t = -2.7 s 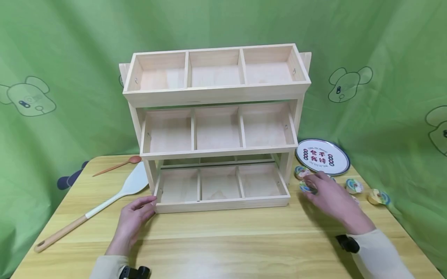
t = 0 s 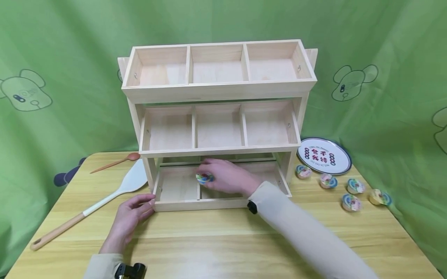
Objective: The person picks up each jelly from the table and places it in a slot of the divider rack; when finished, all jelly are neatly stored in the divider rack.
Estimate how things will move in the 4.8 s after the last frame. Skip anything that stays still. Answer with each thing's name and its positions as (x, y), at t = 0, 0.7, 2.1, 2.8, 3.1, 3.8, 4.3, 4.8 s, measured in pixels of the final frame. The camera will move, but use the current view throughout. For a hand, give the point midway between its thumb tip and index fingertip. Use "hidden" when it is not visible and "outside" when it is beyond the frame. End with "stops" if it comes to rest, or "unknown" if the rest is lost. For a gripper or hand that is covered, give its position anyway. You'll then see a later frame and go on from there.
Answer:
small jelly cup with colorful lid: (205, 178) (174, 176) (170, 182) stops
right hand: (210, 178) (183, 176) (183, 182) (209, 187) (227, 187) (265, 186) (294, 187) (329, 188)

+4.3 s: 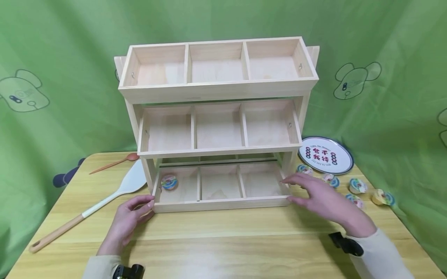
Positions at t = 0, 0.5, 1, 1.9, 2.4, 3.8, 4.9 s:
small jelly cup with colorful lid: (354, 201) (354, 201) (354, 201) (351, 203) (346, 200) (285, 187) (239, 186)
right hand: (295, 187) (331, 189) (350, 196) (355, 199) (351, 198) (292, 188) (247, 188)

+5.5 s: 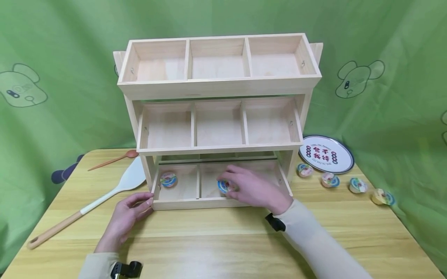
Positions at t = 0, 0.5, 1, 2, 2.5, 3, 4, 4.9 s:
small jelly cup with colorful lid: (224, 186) (208, 183) (186, 184) (180, 190) stops
right hand: (232, 187) (216, 185) (196, 186) (187, 190) (190, 189) (199, 184) (235, 185) (269, 183)

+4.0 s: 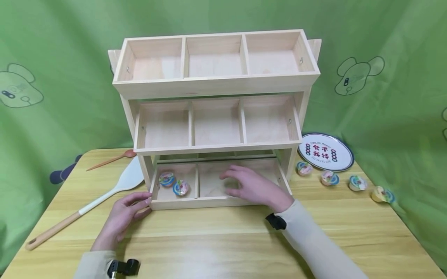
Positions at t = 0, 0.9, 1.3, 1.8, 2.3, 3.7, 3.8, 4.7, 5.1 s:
small jelly cup with colorful lid: (329, 178) (329, 178) (329, 178) (329, 178) (330, 178) (328, 182) (327, 183) (318, 191) (311, 191)
right hand: (233, 184) (268, 182) (285, 183) (308, 178) (330, 173) (330, 180) (329, 182) (318, 190) (311, 190)

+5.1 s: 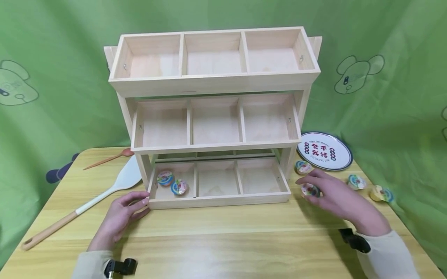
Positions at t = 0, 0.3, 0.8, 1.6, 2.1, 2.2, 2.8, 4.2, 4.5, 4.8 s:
small jelly cup with colorful lid: (310, 191) (299, 188) (285, 187) (262, 180) (240, 175) (237, 175) (218, 175) (207, 180) stops
right hand: (310, 189) (301, 189) (287, 187) (264, 180) (243, 175) (240, 175) (223, 175) (215, 180) (222, 177) (232, 179)

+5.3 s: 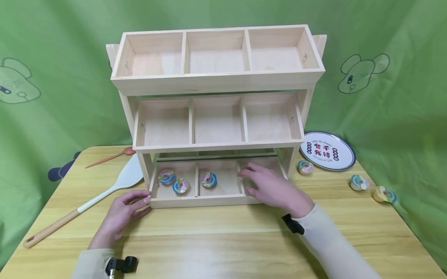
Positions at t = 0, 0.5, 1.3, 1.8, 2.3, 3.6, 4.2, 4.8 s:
small jelly cup with colorful lid: (305, 167) (305, 167) (305, 167) (305, 167) (304, 166) (308, 171) (310, 178) (313, 185)
right hand: (252, 182) (264, 182) (289, 181) (307, 173) (308, 167) (312, 172) (313, 178) (315, 185)

